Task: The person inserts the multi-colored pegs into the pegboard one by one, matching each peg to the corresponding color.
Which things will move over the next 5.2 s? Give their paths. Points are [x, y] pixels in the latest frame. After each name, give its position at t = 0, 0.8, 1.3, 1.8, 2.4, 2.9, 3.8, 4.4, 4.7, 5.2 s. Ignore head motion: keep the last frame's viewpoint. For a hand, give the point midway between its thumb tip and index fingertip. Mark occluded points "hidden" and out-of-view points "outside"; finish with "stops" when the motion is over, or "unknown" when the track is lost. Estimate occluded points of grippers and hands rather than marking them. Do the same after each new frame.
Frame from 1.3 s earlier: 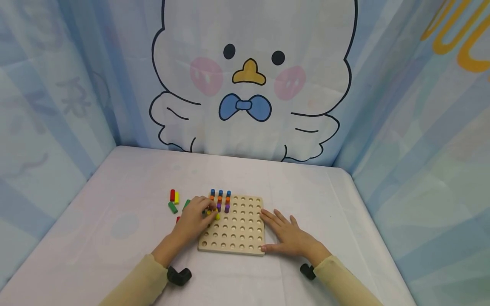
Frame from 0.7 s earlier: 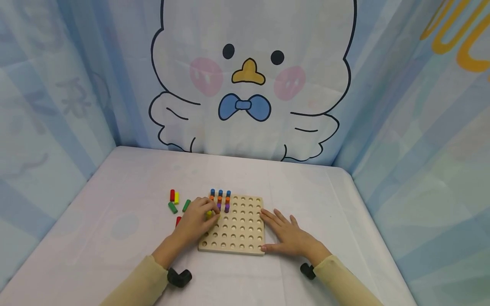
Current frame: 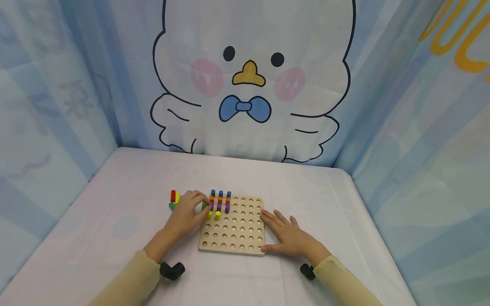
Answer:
yellow peg: [178, 197] [178, 197] [177, 197] [178, 200] [180, 195] [182, 194] [191, 200] [205, 201] [212, 203] [224, 212]
left hand: [213, 206] [184, 194] [180, 195] [182, 199] [186, 196] [189, 194] [196, 193] [210, 194] [218, 196] [226, 203]

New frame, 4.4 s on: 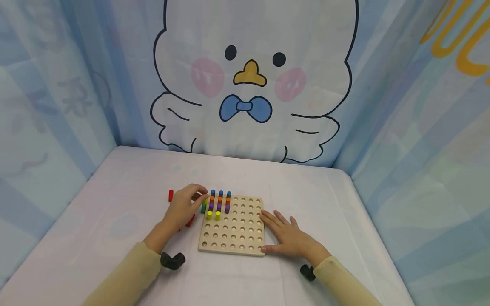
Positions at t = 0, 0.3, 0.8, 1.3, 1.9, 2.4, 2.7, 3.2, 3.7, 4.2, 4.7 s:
yellow peg: [205, 201] [213, 203] [224, 212] [227, 218] stops
left hand: [210, 194] [218, 196] [226, 203] [232, 210] [233, 211] [232, 213] [232, 215] [230, 215] [231, 215] [229, 214] [211, 209]

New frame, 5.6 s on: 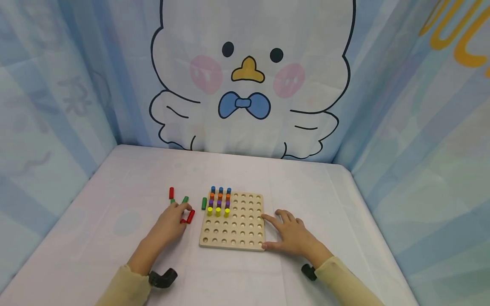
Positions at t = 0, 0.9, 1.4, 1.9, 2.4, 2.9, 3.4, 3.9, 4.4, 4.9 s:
red peg: [183, 221] [197, 210] [207, 215] [209, 216] stops
red peg: [191, 217] hidden hidden hidden hidden hidden [188, 216] [192, 216] [199, 210] [214, 215]
left hand: [191, 217] [203, 209] [213, 215] [213, 216] [211, 213] [200, 210] [195, 214] [200, 214] [206, 209] [216, 213]

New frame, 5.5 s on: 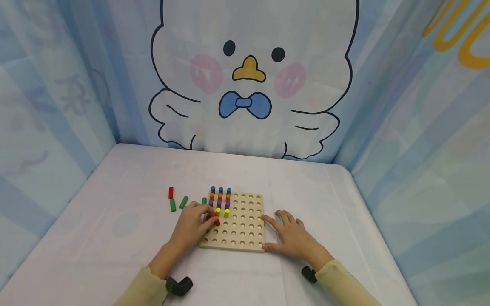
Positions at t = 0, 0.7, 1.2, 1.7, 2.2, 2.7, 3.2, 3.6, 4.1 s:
left hand: [218, 217] [220, 218] [219, 217] [206, 203] [190, 193] [180, 193] [178, 197] [177, 194] [180, 187]

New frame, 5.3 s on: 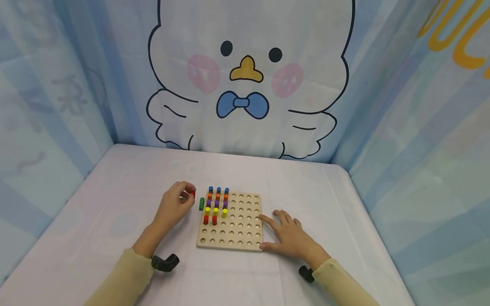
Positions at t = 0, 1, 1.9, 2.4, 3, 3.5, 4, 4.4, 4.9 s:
red peg: [193, 195] [214, 209] [224, 221] stops
left hand: [197, 193] [217, 204] [226, 218] [226, 218] [226, 219] [215, 203] [204, 199] stops

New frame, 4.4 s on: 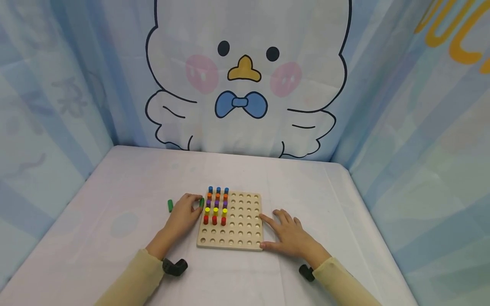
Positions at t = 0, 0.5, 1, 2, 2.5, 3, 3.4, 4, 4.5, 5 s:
green peg: [201, 203] [201, 203] [198, 206] [197, 211] [200, 220] [203, 229] [203, 228] [203, 234] [204, 231] [205, 228]
left hand: [204, 202] [204, 201] [203, 205] [201, 210] [206, 219] [208, 229] [207, 228] [208, 234] [208, 234] [207, 230]

